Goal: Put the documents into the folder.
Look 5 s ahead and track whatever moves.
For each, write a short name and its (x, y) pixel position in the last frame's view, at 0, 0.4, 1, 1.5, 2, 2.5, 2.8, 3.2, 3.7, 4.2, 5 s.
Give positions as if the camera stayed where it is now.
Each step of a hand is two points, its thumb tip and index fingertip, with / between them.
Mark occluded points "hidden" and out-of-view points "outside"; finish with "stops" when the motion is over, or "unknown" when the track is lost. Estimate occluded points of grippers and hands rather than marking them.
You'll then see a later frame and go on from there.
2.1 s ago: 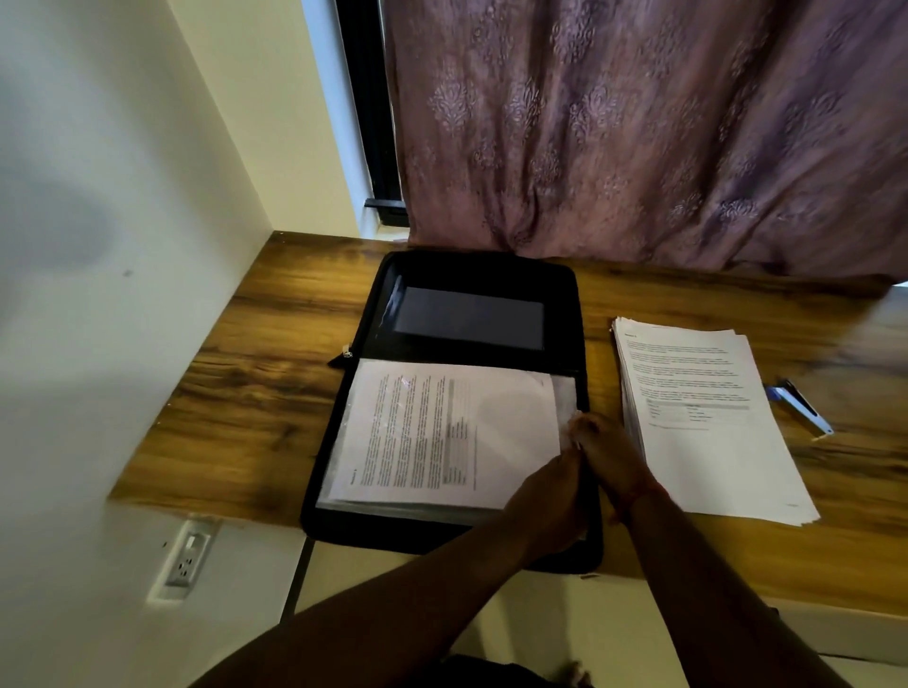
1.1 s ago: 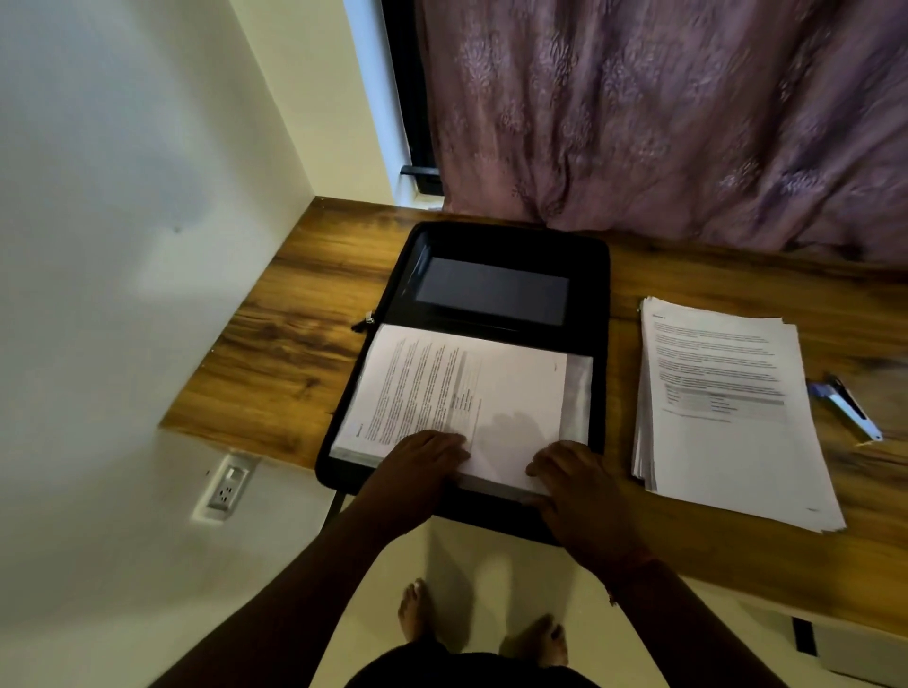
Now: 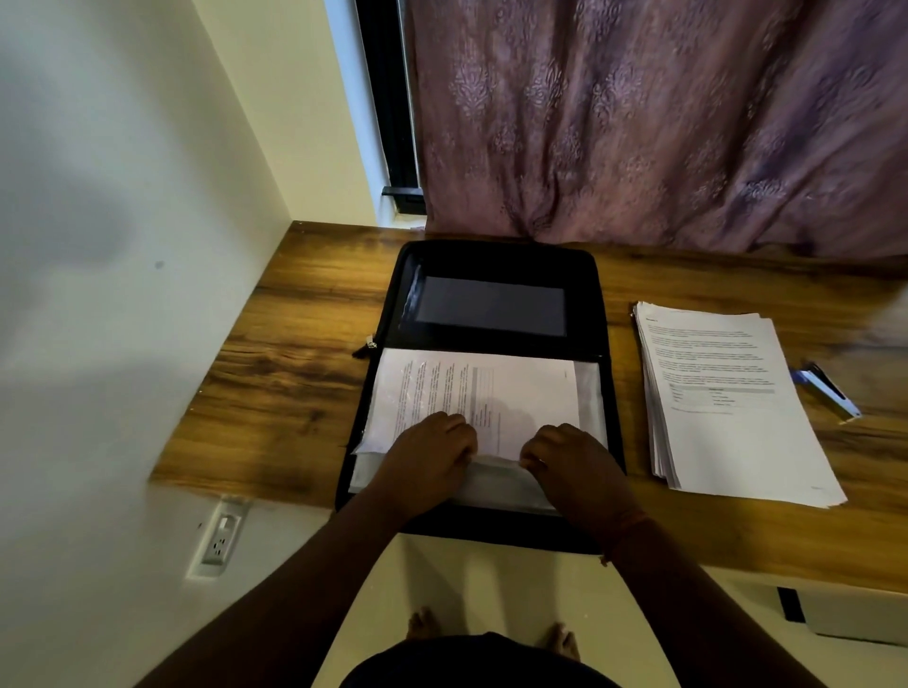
clear plastic sleeve with printed document: (482, 404) (483, 398) (482, 377) (498, 299) (489, 308) (492, 311) (486, 299) stops
stapled printed document: (729, 399) (729, 399) (729, 399) (729, 399) (729, 399) (729, 399) (729, 399) (729, 399) (702, 399) stops
left hand: (467, 453)/(467, 453) (461, 447)/(464, 434) (373, 379)/(373, 365) (395, 267)/(392, 270) (412, 263)/(405, 238) (426, 300)/(423, 278) (491, 370)/(488, 333) (553, 438)/(549, 409) (676, 408)/(670, 405) (672, 402)/(662, 395) (680, 389)/(671, 394)
right hand: (523, 460)/(525, 458) (535, 428)/(534, 436) (603, 388)/(597, 386) (603, 261)/(607, 267) (571, 285)/(583, 271) (562, 307)/(568, 284) (557, 351)/(565, 326) (602, 413)/(612, 391) (764, 422)/(796, 406) (787, 419)/(795, 394) (796, 416)/(797, 396)

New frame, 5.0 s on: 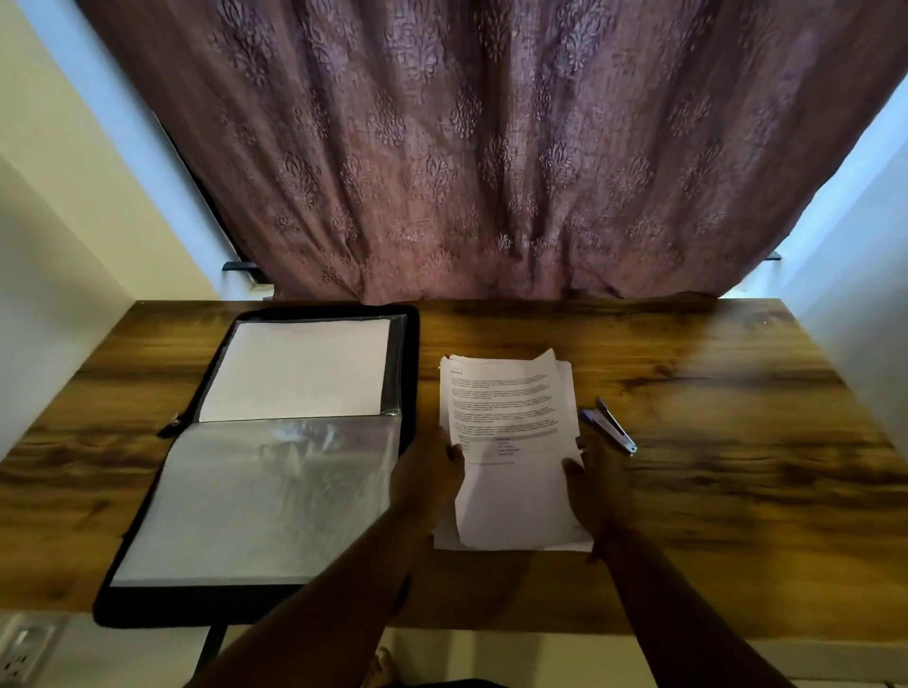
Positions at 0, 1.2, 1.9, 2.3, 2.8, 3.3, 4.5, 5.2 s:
stapled printed document: (512, 448) (494, 461) (447, 438) (425, 425) (406, 430) (450, 437) (500, 418) (522, 475)
left hand: (456, 443)/(450, 448) (427, 444)/(417, 434) (396, 451)/(397, 433) (382, 446)/(382, 426) (269, 416)/(277, 412) (297, 429)/(299, 432) (340, 496)/(339, 499) (335, 514)/(331, 516)
right hand: (568, 458)/(575, 437) (554, 471)/(551, 457) (535, 456)/(532, 450) (462, 465)/(468, 443) (433, 470)/(436, 452) (471, 460)/(481, 442) (555, 459)/(555, 453) (575, 525)/(576, 505)

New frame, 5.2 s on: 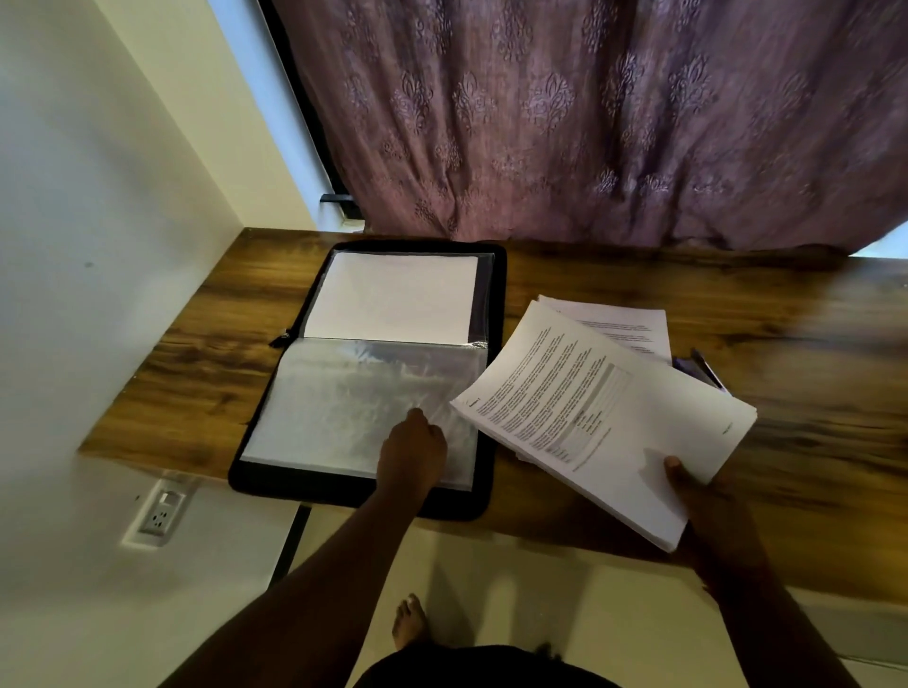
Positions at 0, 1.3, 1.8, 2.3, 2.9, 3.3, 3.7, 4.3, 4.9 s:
stapled printed document: (603, 417) (565, 434) (558, 425) (536, 414) (500, 415) (494, 416) (423, 403) (364, 400) (357, 398)
left hand: (429, 426)/(423, 428) (457, 401)/(451, 386) (470, 344)/(462, 345) (468, 377)/(464, 366) (469, 438)/(459, 410) (465, 449)/(457, 424) (470, 440)/(460, 427) (463, 454)/(461, 434) (344, 469)/(353, 448)
right hand: (670, 459)/(670, 444) (625, 486)/(614, 468) (573, 666)/(565, 640) (609, 456)/(605, 444) (566, 386)/(565, 376) (590, 417)/(589, 407) (513, 397)/(513, 393) (464, 399)/(456, 403) (441, 465)/(433, 436)

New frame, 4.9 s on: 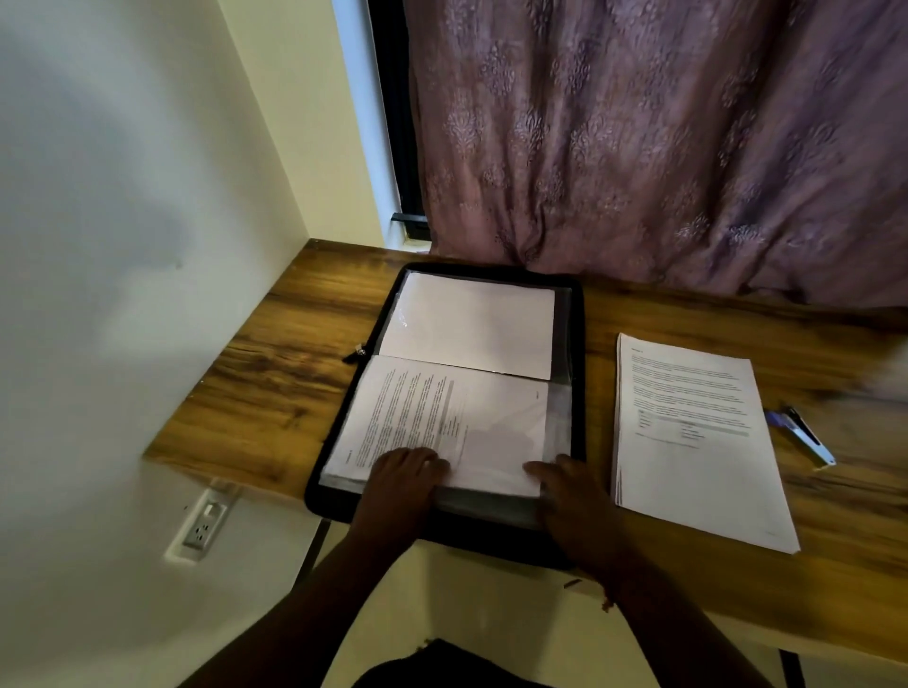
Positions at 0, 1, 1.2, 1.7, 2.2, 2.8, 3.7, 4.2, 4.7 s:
stapled printed document: (444, 424) (470, 312) (473, 306) (480, 326) (471, 316) stops
clear plastic sleeve: (453, 426) (477, 313) (481, 307) (486, 327) (478, 317) stops
left hand: (432, 498)/(442, 477) (375, 287)/(371, 282) (393, 269)/(386, 264) (418, 317)/(412, 301) (439, 376)/(434, 348) (544, 402)/(543, 360) (644, 411)/(627, 395) (639, 410)/(635, 407) (658, 401)/(650, 395)
right hand: (537, 503)/(526, 471) (566, 283)/(569, 283) (558, 278)/(565, 275) (540, 326)/(557, 306) (522, 376)/(537, 356) (608, 401)/(631, 370) (756, 430)/(773, 406) (771, 433)/(772, 414) (768, 429)/(769, 418)

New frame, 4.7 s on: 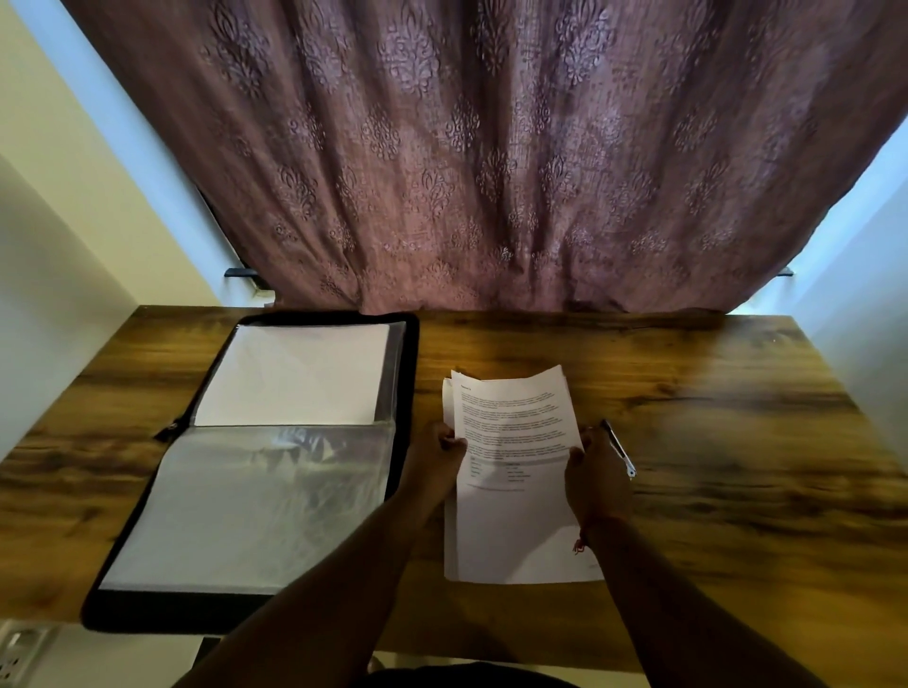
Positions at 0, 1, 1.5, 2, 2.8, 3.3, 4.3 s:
stapled printed document: (521, 472) (459, 444) (411, 425) (454, 435) (464, 455) (475, 466) (475, 470)
left hand: (465, 440)/(461, 434) (389, 450)/(395, 429) (348, 448)/(350, 423) (353, 497)/(348, 491) (372, 537)/(361, 504) (363, 524)/(356, 496) (356, 533)/(357, 481)
right hand: (575, 449)/(576, 437) (557, 423)/(539, 425) (456, 461)/(466, 434) (473, 489)/(500, 461) (521, 499)/(528, 474) (537, 511)/(547, 488) (530, 519)/(542, 495)

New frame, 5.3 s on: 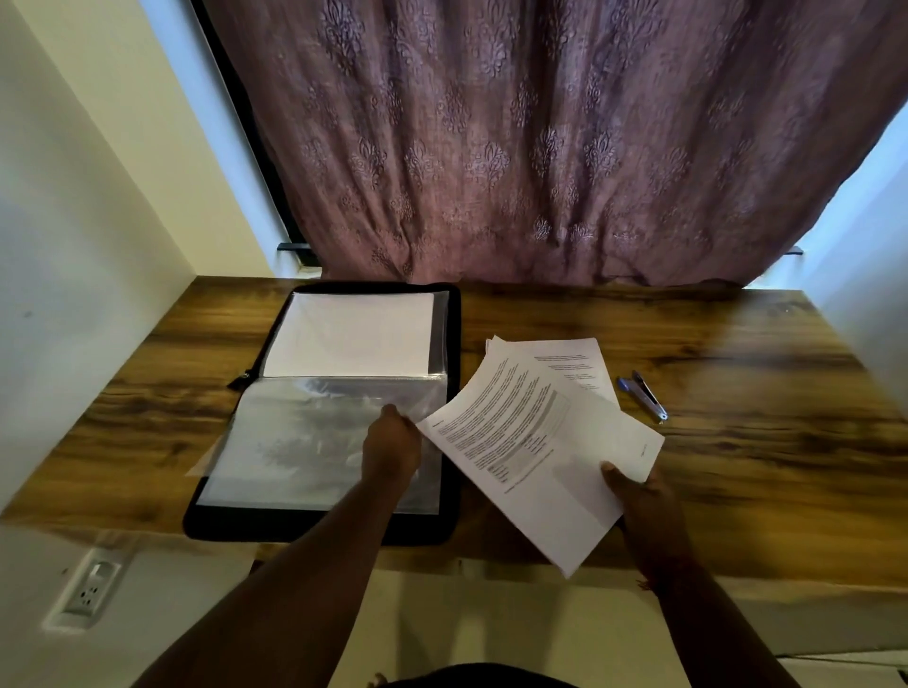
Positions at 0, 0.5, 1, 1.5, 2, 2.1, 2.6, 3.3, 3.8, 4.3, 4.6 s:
stapled printed document: (543, 448) (541, 441) (543, 443) (540, 467) (533, 473) (530, 472) (527, 456) (504, 433) (484, 440) (460, 438) (452, 439)
clear plastic sleeve: (324, 440) (327, 440) (327, 443) (340, 446) (343, 440) (339, 440) (333, 438) (331, 432) (333, 442) stops
left hand: (402, 419)/(400, 421) (410, 463)/(399, 445) (416, 466)/(403, 452) (412, 463)/(404, 462) (418, 472)/(408, 442) (420, 465)/(412, 436) (431, 383)/(417, 386) (426, 434)/(414, 415) (432, 457)/(423, 430) stops
right hand: (604, 463)/(608, 450) (604, 452)/(606, 436) (606, 452)/(608, 439) (595, 463)/(598, 445) (593, 489)/(583, 466) (588, 489)/(580, 468) (583, 464)/(577, 441) (560, 419)/(556, 405) (537, 404)/(536, 392) (538, 400)/(535, 400) (543, 433)/(537, 432)

